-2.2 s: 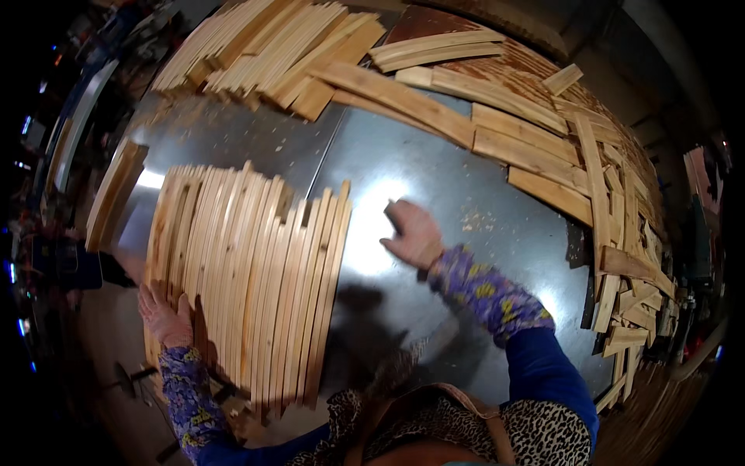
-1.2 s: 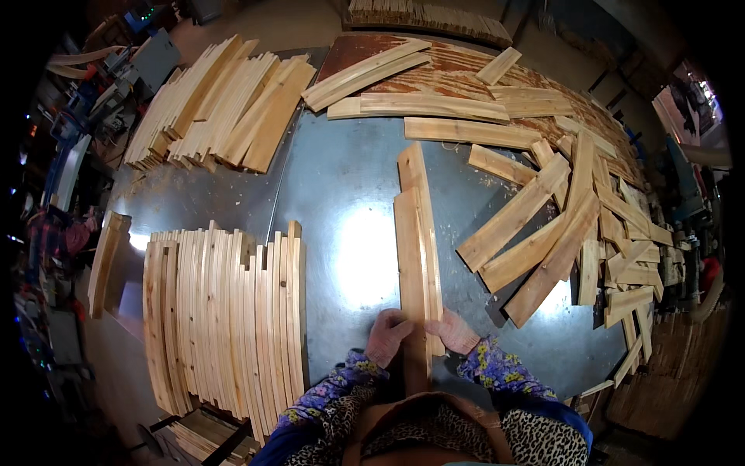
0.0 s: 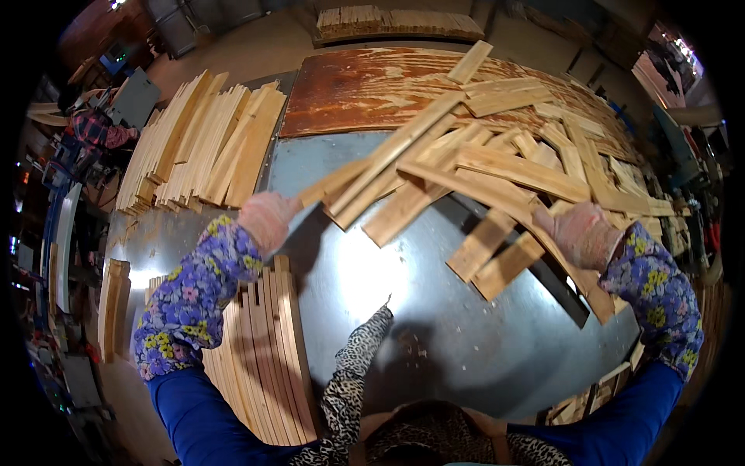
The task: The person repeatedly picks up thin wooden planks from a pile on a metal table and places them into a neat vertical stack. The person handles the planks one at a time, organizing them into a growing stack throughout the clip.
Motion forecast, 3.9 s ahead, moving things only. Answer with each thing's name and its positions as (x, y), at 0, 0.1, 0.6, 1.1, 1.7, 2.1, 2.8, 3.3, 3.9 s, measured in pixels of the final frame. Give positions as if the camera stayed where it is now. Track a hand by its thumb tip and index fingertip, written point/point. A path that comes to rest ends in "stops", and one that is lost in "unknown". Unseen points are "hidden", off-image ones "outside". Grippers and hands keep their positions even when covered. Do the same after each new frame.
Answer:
thin wooden plank: (329, 184) (358, 223) (387, 372) (296, 335) (301, 331) (301, 331) hidden hidden hidden
thin wooden plank: (477, 192) (497, 246) (576, 367) (340, 331) (321, 317) (321, 317) (321, 317) (321, 317) hidden
pale wooden plank: (413, 198) (413, 198) (413, 198) (413, 198) (413, 198) (413, 198) (317, 228) (317, 235) (275, 141)
wide wooden plank: (524, 172) (524, 172) (524, 172) (524, 172) (524, 172) (482, 175) (393, 195) (330, 250) (309, 177)
long wooden plank: (396, 149) (396, 149) (396, 149) (396, 149) (461, 286) (454, 322) (454, 322) (432, 321) (409, 320)
left hand: (280, 221)/(288, 210) (299, 264)/(310, 251) (361, 424)/(353, 405) (312, 385)/(290, 368) (388, 343)/(373, 318) (417, 292)/(398, 259) (307, 292)/(329, 275) (345, 307)/(342, 290) (278, 234)/(280, 228)
right hand: (563, 235)/(548, 217) (587, 303)/(571, 276) (621, 400)/(613, 380) (376, 413)/(377, 383) (471, 362)/(484, 334) (502, 195)/(496, 171) (418, 165)/(412, 173) (367, 288)/(382, 274) (395, 363)/(398, 336)

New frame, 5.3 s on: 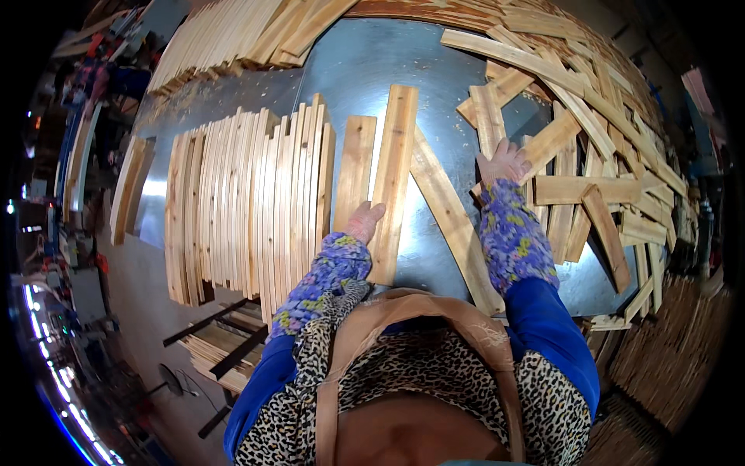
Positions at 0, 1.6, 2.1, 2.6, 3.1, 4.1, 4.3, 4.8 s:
knotty wooden plank: (393, 181) (358, 177) (347, 179) (329, 168) hidden hidden hidden hidden
tan wooden plank: (538, 149) (469, 163) (514, 152) (365, 202) (327, 198) hidden hidden hidden
pale wooden plank: (489, 126) (489, 126) (489, 126) (489, 126) (385, 199) (370, 193) hidden hidden
wide wooden plank: (588, 190) (588, 190) (588, 190) (588, 190) (588, 190) (521, 253) (519, 227) (448, 198)
reddish wooden plank: (605, 236) (605, 236) (605, 236) (605, 236) (605, 236) (565, 282) (554, 275) (504, 204)
left hand: (387, 204)/(372, 205) (368, 303)/(363, 297) (369, 301)/(353, 285) (364, 272)/(345, 237) (339, 263)/(324, 236) (436, 268)/(446, 232) (434, 278)/(434, 254) (422, 221)/(430, 231)
right hand: (479, 157)/(503, 139) (373, 184)/(373, 178) (522, 146)/(535, 155) (366, 230)/(376, 211) (370, 209)/(380, 192) (563, 295)/(565, 269) (567, 283)/(572, 257) (522, 191)/(517, 192)

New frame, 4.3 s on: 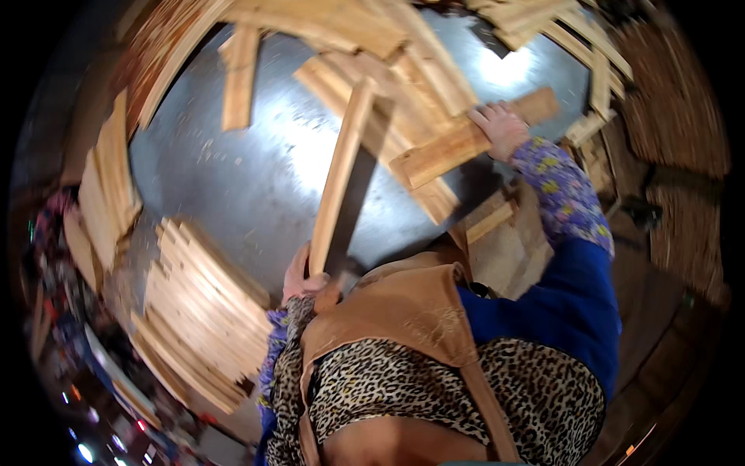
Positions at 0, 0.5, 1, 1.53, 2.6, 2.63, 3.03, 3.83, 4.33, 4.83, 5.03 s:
wide wooden plank: (340, 175) (264, 214) (240, 189) (133, 129) hidden hidden hidden hidden hidden hidden hidden
reddish wooden plank: (477, 137) (334, 144) (227, 209) (126, 142) hidden hidden hidden hidden hidden hidden hidden
long pale wooden plank: (177, 56) (177, 56) (177, 56) (177, 56) (151, 86) (148, 93) (151, 138) stops
tan wooden plank: (320, 21) (320, 21) (285, 34) (283, 29) (306, 32) (307, 32) (264, 47) (226, 137) (219, 179) (191, 184) (217, 166)
knotty wooden plank: (239, 76) (239, 76) (239, 76) (239, 76) (239, 76) (239, 76) (205, 81) (204, 159) (204, 159) (204, 159) (201, 188)
thin wooden plank: hidden hidden hidden hidden (130, 66) (130, 66) (130, 66) (205, 75) (145, 126) (159, 131) (159, 131)
thin wooden plank: hidden hidden hidden hidden hidden hidden hidden hidden (258, 143) (232, 116) (248, 105)
left hand: (328, 272)/(322, 244) (277, 240)/(301, 231) (273, 252)/(282, 237) (158, 198)/(157, 189) (131, 131)/(131, 132) (128, 137)/(125, 139) (222, 95)/(204, 84) (234, 156)/(243, 149) (243, 197)/(249, 183) (259, 218)/(247, 213) (263, 254)/(237, 244)
right hand: (492, 141)/(471, 111) (337, 119)/(345, 117) (288, 98)/(289, 62) (304, 94)/(301, 58) (317, 70)/(318, 51) (318, 69)/(319, 51) (295, 64)/(298, 40) (234, 58)/(238, 63) (134, 109)/(135, 97) (240, 138)/(250, 102) (250, 126)/(264, 97)

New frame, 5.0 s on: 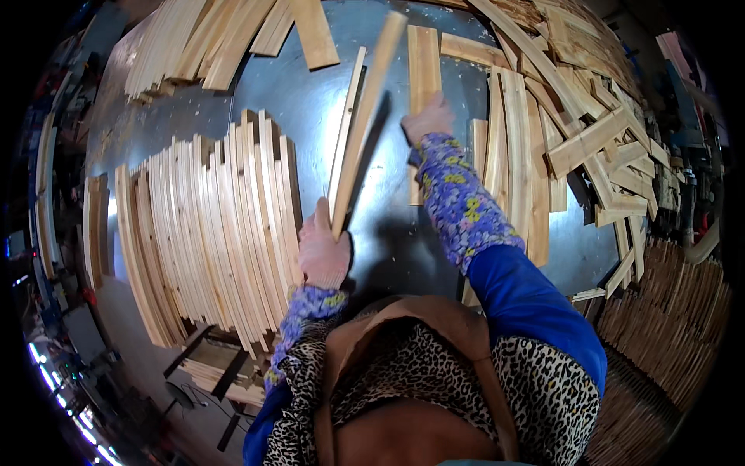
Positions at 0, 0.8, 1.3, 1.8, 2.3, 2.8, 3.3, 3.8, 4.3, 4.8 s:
tan wooden plank: (368, 122) (344, 190) (329, 187) (323, 186) (321, 184) (323, 186) (298, 187) hidden hidden hidden
knotty wooden plank: (346, 128) (331, 192) (319, 190) (314, 187) (314, 187) (315, 190) hidden hidden hidden hidden
thin wooden plank: (425, 99) (383, 77) (452, 42) (433, 36) (365, 60) (345, 150) (322, 195) hidden hidden hidden
knotty wooden plank: (588, 142) (588, 142) (588, 142) (588, 142) (588, 142) (588, 142) (510, 145) (369, 198) (336, 196) (329, 182)
pale wooden plank: hidden hidden (478, 154) (478, 154) (478, 154) (478, 154) (478, 154) (478, 154) (477, 188) (468, 171)
left hand: (342, 232)/(321, 203) (345, 286)/(327, 270) (354, 284)/(322, 262) (342, 278)/(308, 258) (341, 275)/(310, 255) (349, 276)/(327, 255) (354, 273)/(340, 254) (382, 242)/(356, 224) (338, 262)/(326, 239) (345, 256)/(328, 228)
right hand: (409, 115)/(435, 104) (395, 59)/(377, 67) (351, 206)/(359, 184) (420, 76)/(444, 55) (370, 131)/(386, 105) (356, 241)/(367, 212) (515, 174)/(512, 177) (449, 236)/(471, 213) (507, 251)/(466, 233) (365, 271)/(373, 246)

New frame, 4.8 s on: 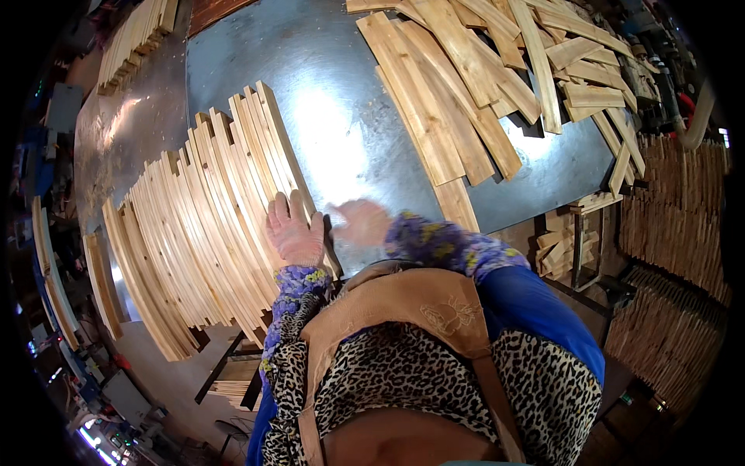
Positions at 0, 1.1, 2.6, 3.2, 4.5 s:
pale wooden plank: (410, 99) (302, 142) hidden hidden hidden
thin wooden plank: (452, 198) (353, 151) (290, 162) (290, 162) hidden
long pale wooden plank: hidden hidden (396, 6) (310, 70) hidden
left hand: (318, 216)/(294, 193) (332, 218)/(310, 198) (359, 183)/(344, 166) (357, 202)/(339, 180) (303, 16)/(296, 23)
right hand: (340, 225)/(343, 199) (371, 229)/(379, 189) (417, 63)/(413, 49) (387, 76)/(381, 47) (443, 52)/(464, 29)

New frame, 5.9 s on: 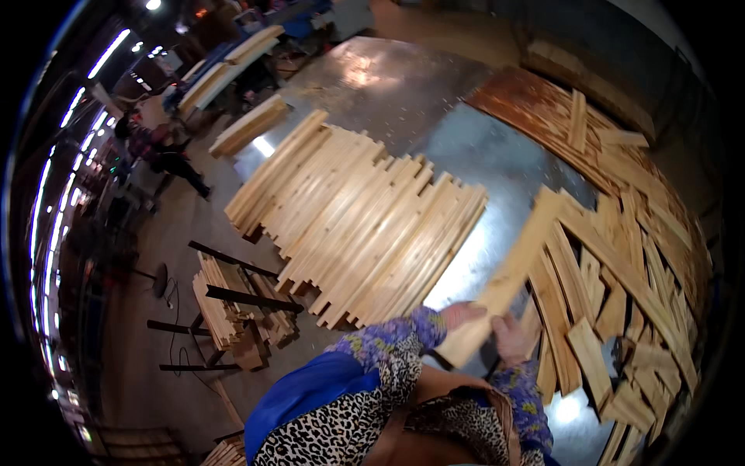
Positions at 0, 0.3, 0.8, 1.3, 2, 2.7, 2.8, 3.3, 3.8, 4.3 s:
pale wooden plank: (503, 280) (452, 268) (448, 248) hidden hidden hidden hidden hidden hidden hidden
tan wooden plank: hidden (543, 291) (513, 272) (451, 256) (451, 256) hidden hidden hidden hidden hidden
pale wooden plank: hidden (589, 236) (589, 236) (555, 201) (515, 188) (531, 258) (533, 247) (487, 236) (462, 190) (404, 211)
tan wooden plank: hidden (494, 166) (494, 166) (494, 166) (494, 166) (494, 166) (494, 166) (537, 215) (464, 247) (468, 230)
left hand: (476, 309)/(470, 296) (441, 311)/(436, 302) (420, 315)/(414, 286) (417, 328)/(411, 296) (418, 325)/(413, 294) (444, 279)/(438, 246) (458, 288)/(447, 266) (455, 305)/(448, 289) (443, 274)/(440, 257) (411, 259)/(436, 230)
right hand: (498, 314)/(506, 297) (535, 319)/(557, 299) (515, 263)/(518, 269) (578, 236)/(587, 212) (530, 252)/(547, 227) (576, 253)/(573, 236) (570, 246)/(575, 222) (540, 262)/(559, 241) (442, 293)/(444, 284) (477, 265)/(474, 256)

